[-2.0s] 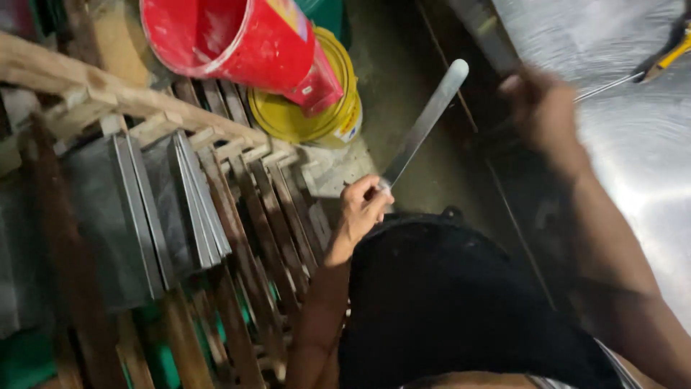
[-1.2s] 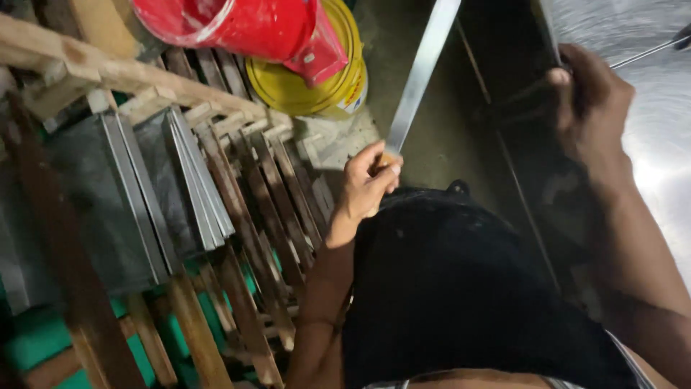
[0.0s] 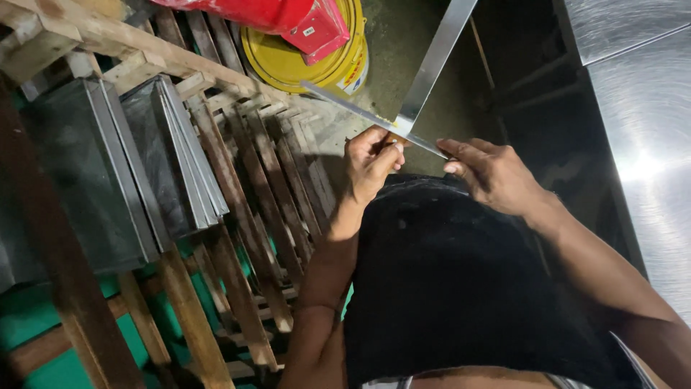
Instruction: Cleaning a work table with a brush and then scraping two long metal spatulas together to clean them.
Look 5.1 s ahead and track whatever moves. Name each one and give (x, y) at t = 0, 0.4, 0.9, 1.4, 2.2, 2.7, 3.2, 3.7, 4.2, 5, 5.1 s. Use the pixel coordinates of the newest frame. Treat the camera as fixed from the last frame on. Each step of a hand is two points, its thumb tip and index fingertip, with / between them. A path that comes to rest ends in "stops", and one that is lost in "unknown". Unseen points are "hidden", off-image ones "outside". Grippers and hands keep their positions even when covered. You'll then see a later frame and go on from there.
metal spatula with light wooden handle: (425, 76) (426, 74) (398, 62) (432, 75) (425, 95) (427, 119) (426, 73) (437, 81) (391, 71) (484, 61) (513, 102)
metal spatula with dark wooden handle: (391, 128) (392, 129) (561, 16) (461, 33) (596, 17) (515, 55) (438, 86) (443, 71) (591, 5) (482, 77) (473, 78)
left hand: (398, 144)/(405, 137) (397, 145)/(404, 144) (373, 146)/(369, 120) (395, 144)/(393, 122) (390, 146)/(379, 128) (379, 149)/(374, 139) (398, 140)/(383, 118) (403, 147)/(391, 126) (381, 145)/(364, 124) (445, 133)/(442, 112) (458, 147)/(468, 120)
right hand: (446, 169)/(441, 144) (446, 171)/(441, 142) (584, 66)/(578, 48) (492, 104)/(506, 73) (619, 60)/(588, 65) (582, 107)/(564, 89) (477, 145)/(472, 118) (496, 136)/(484, 95) (601, 64)/(639, 40) (503, 130)/(530, 105) (501, 131)/(527, 107)

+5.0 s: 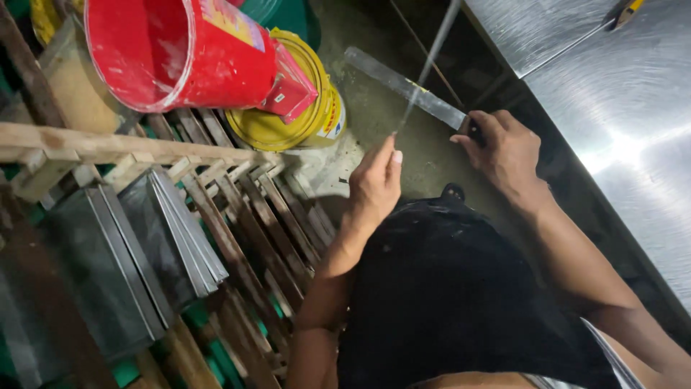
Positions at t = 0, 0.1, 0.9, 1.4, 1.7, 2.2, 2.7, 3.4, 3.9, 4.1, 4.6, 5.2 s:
metal spatula with light wooden handle: (418, 86) (452, 115) (357, 79) (419, 93) (447, 115) (377, 110) (378, 119) (376, 126) (369, 127) (344, 106) (342, 81) (312, 100)
metal spatula with dark wooden handle: (423, 98) (416, 101) (423, 115) (442, 118) (430, 112) (458, 99) (408, 102) (420, 114) (451, 87) (451, 84) (429, 105) (408, 156)
left hand: (401, 154)/(395, 136) (416, 164)/(416, 139) (350, 133)/(348, 112) (393, 152)/(390, 126) (415, 164)/(420, 137) (365, 154)/(348, 135) (361, 165)/(349, 150) (359, 169)/(349, 158) (356, 173)/(343, 162) (350, 165)/(335, 151) (354, 140)/(349, 117) (364, 137)/(376, 112)
right hand: (454, 140)/(472, 113) (453, 141)/(471, 116) (465, 150)/(477, 129) (483, 144)/(493, 124) (483, 138)/(488, 130) (481, 153)/(501, 128) (446, 156)/(441, 121) (444, 153)/(445, 136) (471, 145)/(470, 134) (475, 138)/(462, 138) (452, 166)/(446, 159) (460, 199)/(445, 198)

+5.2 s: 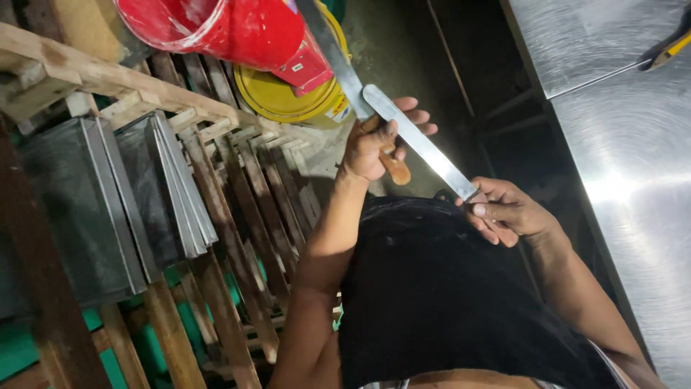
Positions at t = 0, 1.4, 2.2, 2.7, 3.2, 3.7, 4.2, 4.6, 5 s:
metal spatula with light wooden handle: (345, 76) (476, 145) (489, 156) (429, 90) (430, 108) (426, 100) (406, 91) (418, 95) (406, 102)
metal spatula with dark wooden handle: (430, 153) (582, 79) (576, 76) (419, 147) (445, 113) (413, 148) (558, 66) (403, 150) (487, 80)
left hand: (393, 125)/(409, 102) (418, 178)/(409, 168) (427, 177)/(419, 175) (404, 153)/(387, 146) (402, 157)/(388, 144) (400, 155)/(385, 137) (382, 154)/(375, 135) (384, 157)/(373, 141) (386, 159)/(372, 152)
right hand: (475, 206)/(460, 203) (570, 111)/(531, 111) (573, 105)/(536, 101) (465, 193)/(456, 164) (491, 163)/(477, 140) (464, 197)/(448, 163) (554, 133)/(570, 96) (452, 193)/(443, 160) (512, 146)/(509, 115)

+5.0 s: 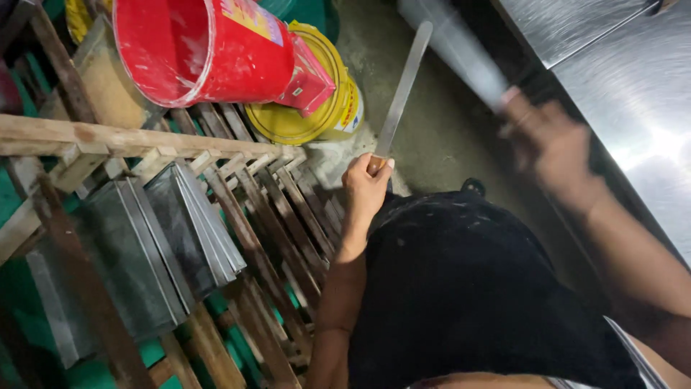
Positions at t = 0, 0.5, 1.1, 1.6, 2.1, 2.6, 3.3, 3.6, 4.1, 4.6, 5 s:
metal spatula with light wooden handle: (398, 103) (420, 117) (396, 116) (363, 141) (379, 166) (376, 222) (462, 89) (402, 60) (356, 70) (415, 180) (380, 131)
metal spatula with dark wooden handle: (473, 65) (515, 40) (516, 52) (486, 187) (625, 178) (517, 254) (490, 100) (466, 123) (514, 141) (552, 128) (585, 95)
left hand: (389, 162)/(375, 157) (405, 177)/(403, 182) (384, 178)/(378, 172) (348, 188)/(344, 185) (356, 214)/(360, 211) (335, 234)/(327, 252) (492, 151)/(468, 145) (452, 115)/(430, 110) (384, 118)/(372, 102) (395, 233)/(385, 215) (377, 179)/(369, 175)
right hand: (514, 126)/(502, 96) (527, 101)/(522, 70) (532, 119)/(533, 83) (540, 220)/(528, 210) (653, 230)/(648, 231) (565, 278)/(549, 275) (507, 174)/(510, 164) (500, 180)/(502, 166) (531, 192)/(540, 180) (558, 175)/(563, 168) (561, 168)/(573, 152)

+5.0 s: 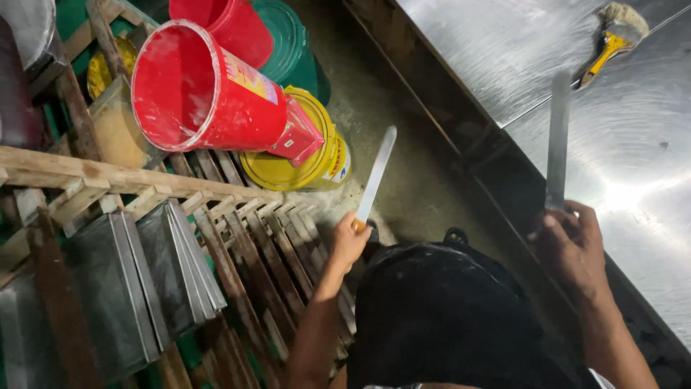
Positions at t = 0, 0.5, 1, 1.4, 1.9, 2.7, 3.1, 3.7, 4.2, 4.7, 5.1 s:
metal spatula with light wooden handle: (374, 184) (427, 157) (415, 168) (377, 152) (433, 161) (460, 180) (403, 118) (438, 151) (401, 116) (455, 159) (503, 175)
metal spatula with dark wooden handle: (557, 153) (422, 171) (412, 186) (521, 112) (473, 139) (489, 148) (469, 149) (463, 161) (456, 161) (465, 157) (467, 142)
left hand: (372, 229)/(363, 225) (408, 208)/(396, 204) (400, 219)/(388, 216) (380, 209)/(367, 196) (413, 196)/(413, 171) (428, 211)/(425, 186) (393, 173)/(385, 151) (424, 196)/(420, 172) (388, 170)/(382, 150) (422, 196)/(417, 181) (446, 218)/(450, 190)
right hand: (544, 219)/(554, 204) (483, 207)/(465, 183) (473, 217)/(455, 194) (536, 178)/(547, 161) (499, 197)/(507, 181) (499, 204)/(520, 191) (501, 203)/(505, 186) (494, 210)/(504, 192) (502, 211)/(508, 193) (493, 203)/(506, 185) (483, 202)/(506, 192)

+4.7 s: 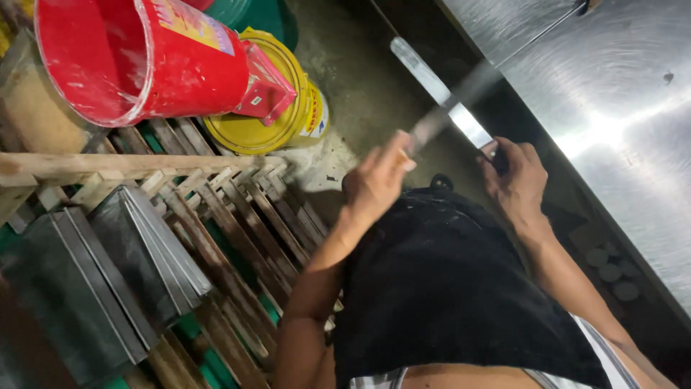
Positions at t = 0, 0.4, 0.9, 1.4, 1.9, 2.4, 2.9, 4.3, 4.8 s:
metal spatula with light wooden handle: (443, 112) (497, 129) (498, 132) (491, 129) (454, 142) (453, 137) (391, 96) (403, 157) (387, 139)
metal spatula with dark wooden handle: (453, 108) (456, 91) (448, 85) (440, 92) (442, 102) (445, 97) (432, 112) (477, 92) (466, 99)
left hand: (407, 157)/(401, 139) (434, 179)/(438, 148) (434, 182)/(443, 155) (433, 177)/(438, 154) (429, 173)/(427, 154) (430, 174)/(429, 158) (377, 141)/(372, 114) (354, 196)/(353, 175) (346, 188)/(343, 167)
right hand: (482, 159)/(497, 139) (472, 159)/(498, 147) (461, 164)/(476, 151) (458, 165)/(473, 149) (461, 166)/(477, 147) (464, 164)/(477, 153) (463, 178)/(475, 156) (499, 164)/(512, 148) (495, 169)/(506, 148)

